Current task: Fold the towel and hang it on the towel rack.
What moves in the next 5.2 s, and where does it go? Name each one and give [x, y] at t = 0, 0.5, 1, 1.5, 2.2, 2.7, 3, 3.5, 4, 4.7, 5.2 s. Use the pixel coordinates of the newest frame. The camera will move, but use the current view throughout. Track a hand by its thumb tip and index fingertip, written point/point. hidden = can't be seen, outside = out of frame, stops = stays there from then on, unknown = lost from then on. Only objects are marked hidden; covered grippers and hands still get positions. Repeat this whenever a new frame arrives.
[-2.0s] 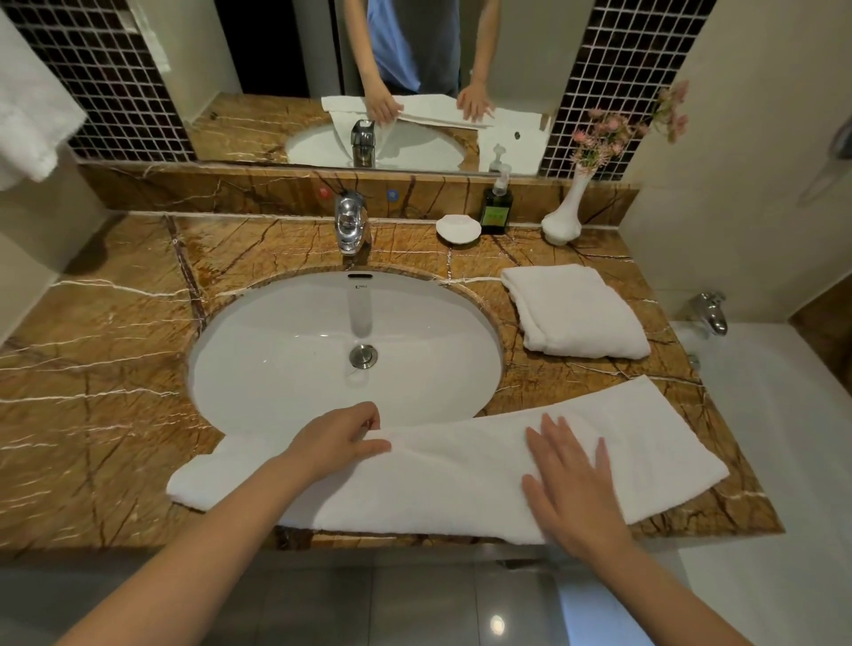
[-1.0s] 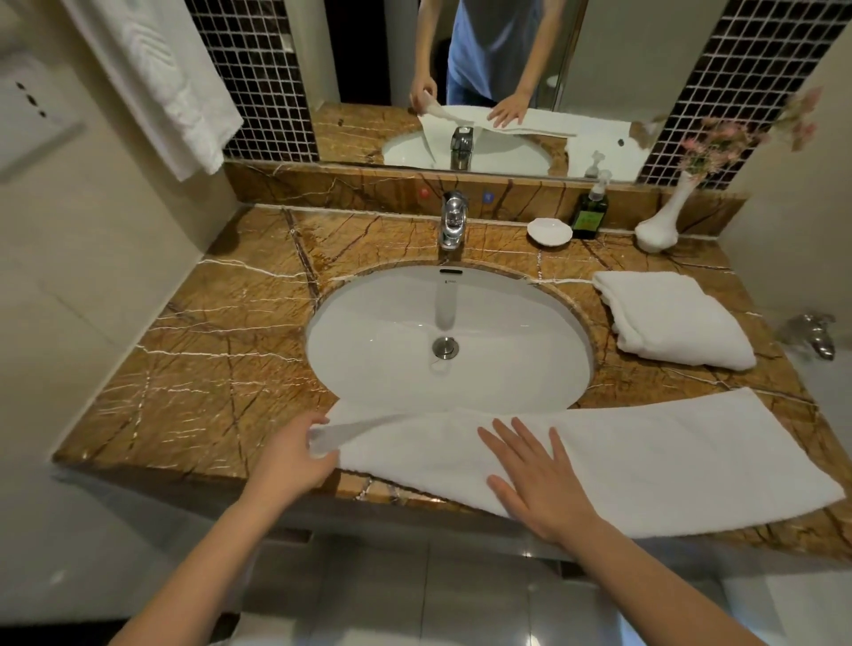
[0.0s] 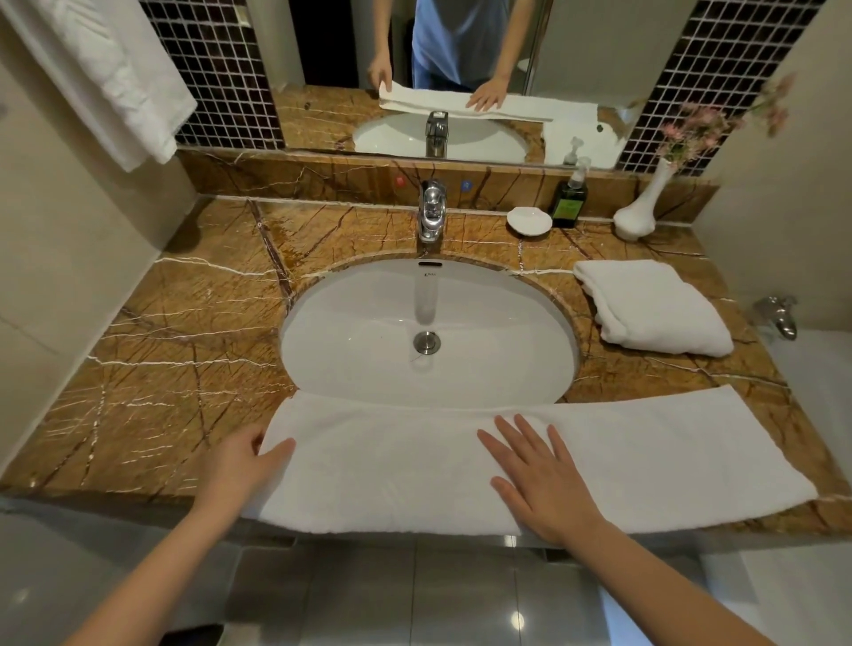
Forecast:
plain white hand towel: [526, 469] [525, 467] [511, 467] [498, 465] [493, 463] [502, 464] [496, 464] [484, 466] [481, 460] [490, 462] [490, 464]
left hand: [289, 437]/[282, 438] [314, 434]/[309, 432] [273, 414]/[282, 420] [388, 419]/[384, 404] [383, 393]/[374, 401] [320, 413]/[298, 411] [294, 411]/[296, 398] [286, 402]/[287, 393] [257, 386]/[259, 396] [360, 436]/[349, 398] [400, 442]/[387, 406]
right hand: [495, 471]/[484, 428] [453, 468]/[451, 423] [399, 485]/[400, 445] [514, 412]/[516, 412] [516, 397]/[520, 403] [397, 414]/[406, 407] [297, 403]/[311, 404] [311, 393]/[319, 400] [326, 381]/[346, 393] [415, 454]/[426, 416] [432, 451]/[434, 407]

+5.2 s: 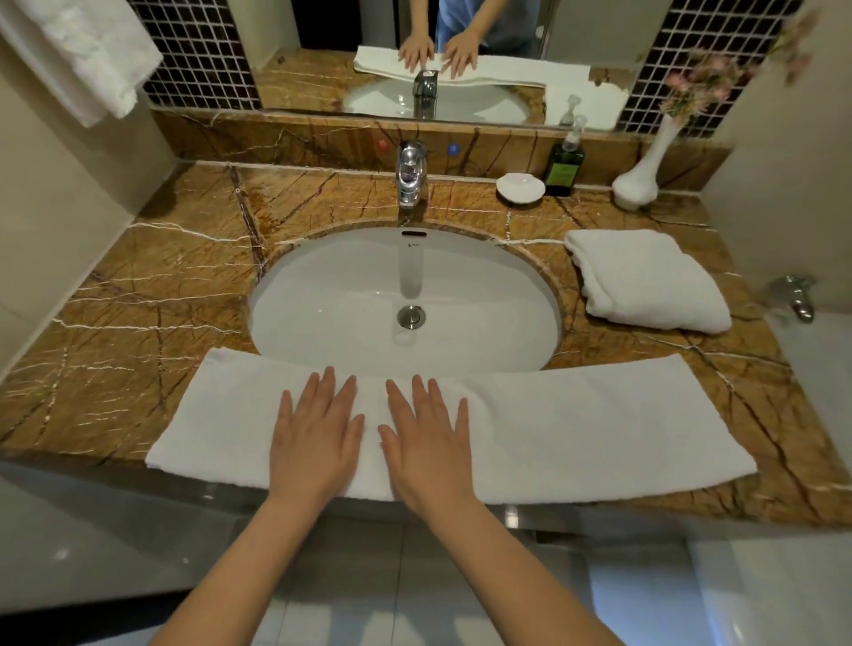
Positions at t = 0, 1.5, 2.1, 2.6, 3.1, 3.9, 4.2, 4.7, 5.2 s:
plain white hand towel: [450, 437] [466, 440] [471, 445] [470, 450] [432, 451] [469, 441] [465, 439] [335, 387] [31, 143]
left hand: [355, 411]/[347, 375] [604, 438]/[577, 389] [513, 425]/[472, 382] [457, 442]/[416, 411] [348, 501]/[312, 525] [416, 474]/[413, 488] [362, 458]/[340, 471] [53, 328]/[24, 346] unknown
right hand: [385, 421]/[394, 377] [638, 441]/[636, 393] [633, 448]/[622, 405] [528, 377]/[516, 363] [428, 397]/[429, 393] [421, 383]/[425, 368] [398, 350]/[410, 335] [242, 173]/[265, 178] outside

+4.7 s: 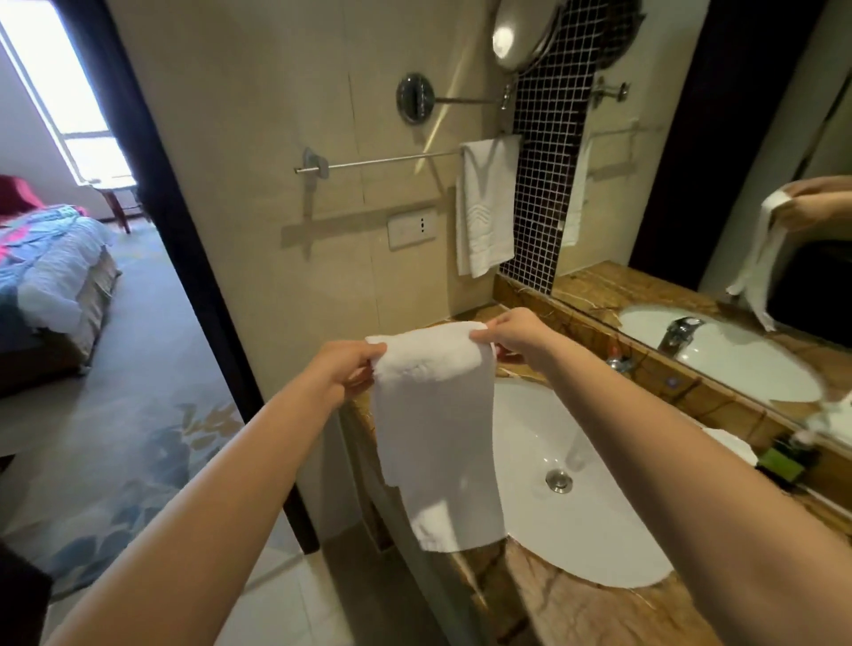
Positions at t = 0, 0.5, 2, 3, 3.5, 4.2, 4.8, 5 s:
plain white hand towel: [437, 426] [416, 311] [414, 162] [367, 82] [368, 126] [366, 177] [370, 199] [371, 207]
left hand: [388, 349]/[382, 350] [366, 228]/[361, 224] [364, 61]/[368, 42] outside [313, 29]/[312, 16] [318, 102]/[314, 90] [325, 141]/[318, 131] [329, 144]/[318, 133]
right hand: [466, 336]/[475, 340] [452, 225]/[461, 231] [453, 65]/[453, 62] outside [395, 28]/[392, 22] [392, 97]/[392, 91] [395, 134]/[395, 131] [397, 145]/[398, 144]

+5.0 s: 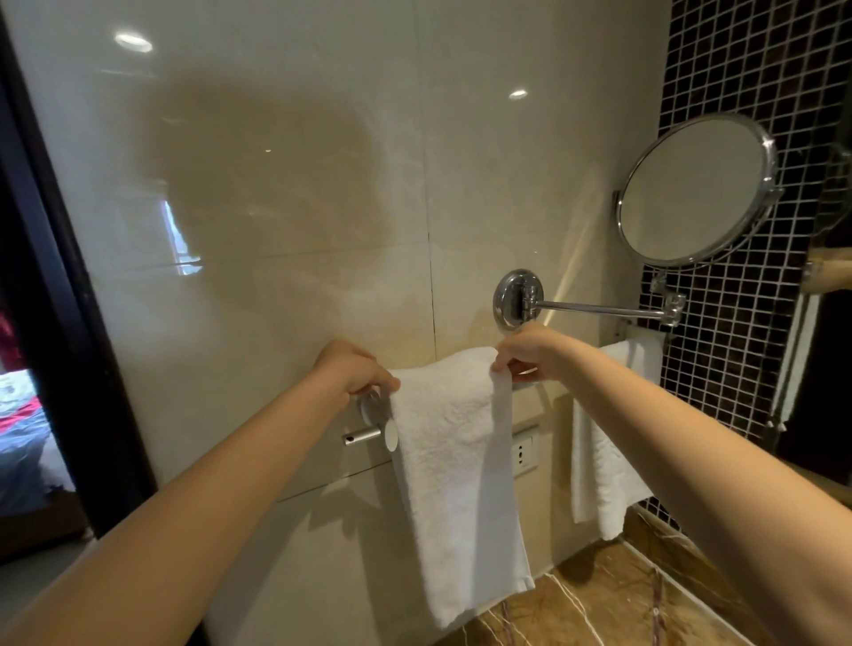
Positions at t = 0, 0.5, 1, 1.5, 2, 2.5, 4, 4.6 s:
plain white hand towel: [462, 480] [465, 494] [467, 502] [470, 506] [470, 505] [478, 512] [483, 526] [486, 529]
left hand: [400, 387]/[383, 368] [397, 405]/[408, 387] [389, 407]/[416, 406] [409, 464]/[402, 472] [423, 452]/[420, 451] [424, 462]/[427, 480] [447, 538]/[451, 553] [457, 560]/[447, 537]
right hand: [498, 369]/[497, 363] [494, 381]/[490, 370] [497, 376]/[486, 380] [518, 406]/[522, 412] [498, 426]/[490, 414] [493, 430]/[488, 430] [521, 504]/[518, 510] [526, 528]/[525, 521]

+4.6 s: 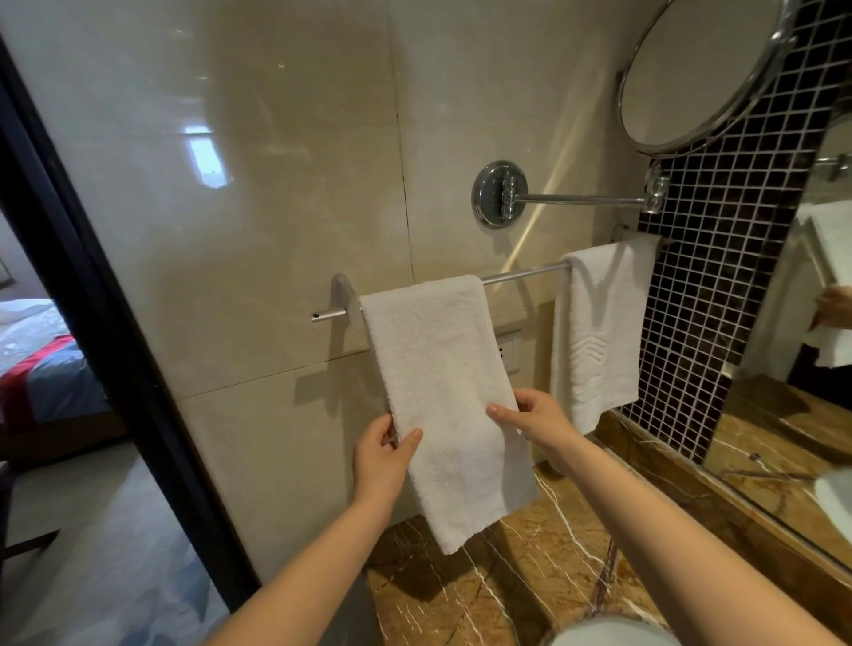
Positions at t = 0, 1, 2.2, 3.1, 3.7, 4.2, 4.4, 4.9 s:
left hand: [418, 429]/[410, 410] [433, 491]/[428, 474] [446, 516]/[447, 532] [436, 518]/[432, 519] [443, 522]/[434, 508] [443, 526]/[442, 522] [419, 470]/[418, 469] [367, 311]/[366, 309]
right hand: [485, 407]/[486, 402] [502, 461]/[505, 455] [507, 477]/[507, 481] [507, 481]/[511, 488] [505, 475]/[512, 484] [439, 521]/[441, 519] stops

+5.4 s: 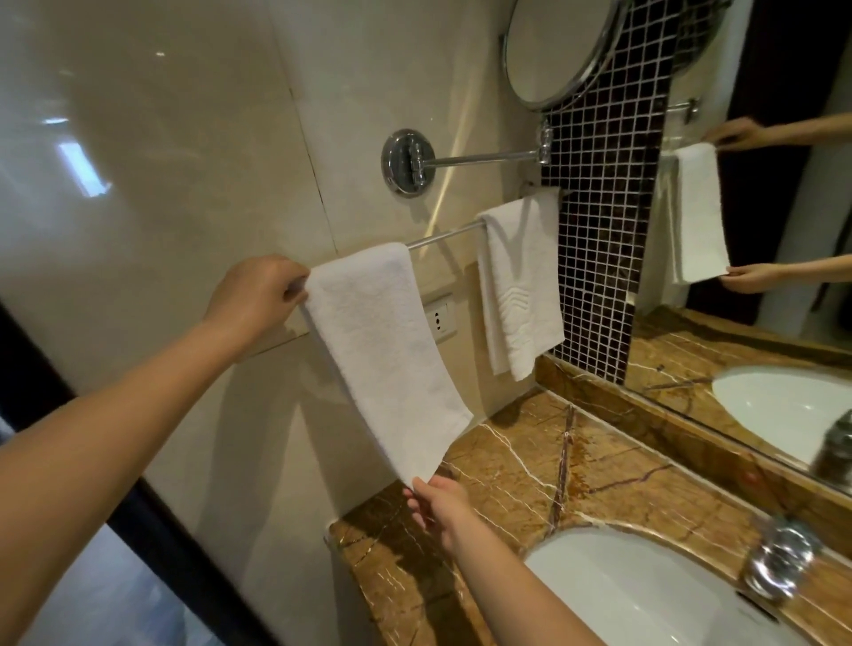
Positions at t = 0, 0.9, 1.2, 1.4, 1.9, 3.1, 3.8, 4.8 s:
plain white hand towel: [386, 360] [391, 346] [395, 344] [399, 343] [408, 337] [436, 325] [450, 322] [460, 316]
left hand: [297, 294]/[291, 297] [310, 288]/[320, 280] [314, 285]/[323, 279] [316, 282]/[327, 278] [338, 271]/[340, 272] [370, 264]/[374, 266] [382, 257]/[389, 257] [398, 249]/[406, 247]
right hand: [411, 484]/[406, 484] [413, 467]/[409, 469] [412, 465]/[408, 467] [412, 461]/[409, 468] [422, 451]/[420, 457] [447, 436]/[448, 440] [461, 435]/[460, 437] [471, 427]/[468, 428]

